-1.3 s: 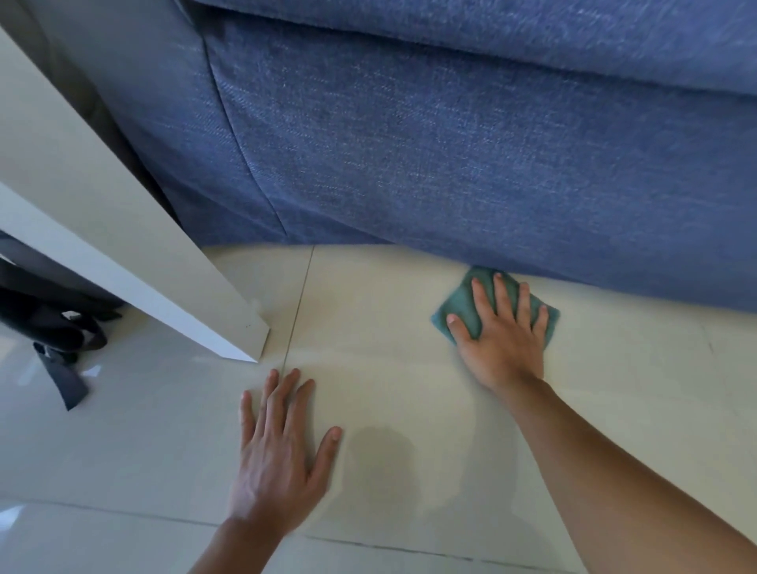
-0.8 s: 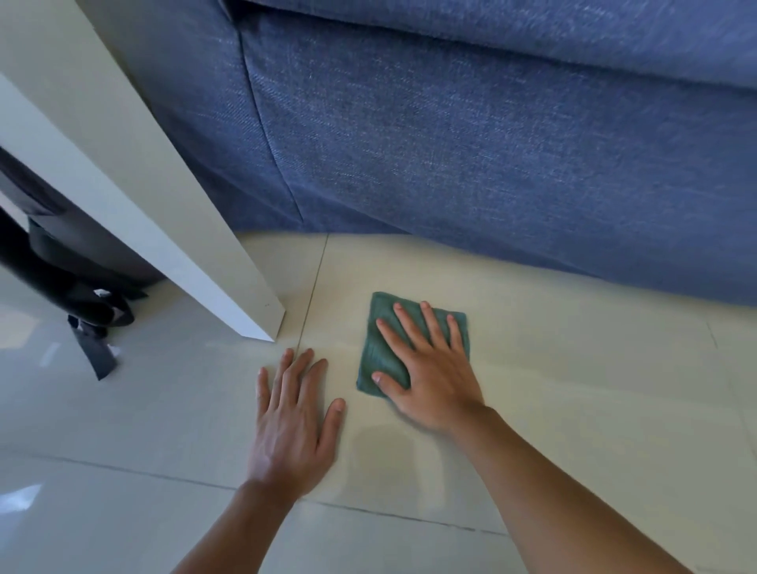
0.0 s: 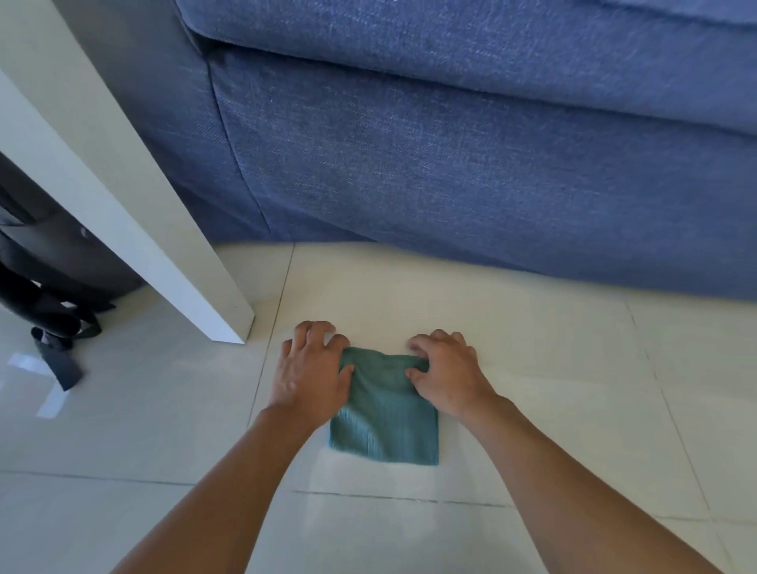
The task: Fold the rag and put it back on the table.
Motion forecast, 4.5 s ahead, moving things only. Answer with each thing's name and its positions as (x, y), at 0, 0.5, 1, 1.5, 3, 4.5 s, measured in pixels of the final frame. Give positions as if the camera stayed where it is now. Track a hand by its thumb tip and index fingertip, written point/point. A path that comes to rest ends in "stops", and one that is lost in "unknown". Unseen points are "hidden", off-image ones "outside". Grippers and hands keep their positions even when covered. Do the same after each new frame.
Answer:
green rag: (384, 406) (385, 326) (392, 348) (395, 374) (393, 380) (393, 386)
left hand: (353, 362)/(348, 340) (344, 288)/(344, 273) (347, 389)/(362, 383) (389, 343)/(395, 297) (358, 428)/(359, 427) (386, 425)/(364, 349)
right hand: (408, 366)/(406, 349) (429, 301)/(425, 294) (453, 374)/(441, 375) (422, 382)/(421, 352) (419, 424)/(426, 413) (428, 417)/(419, 361)

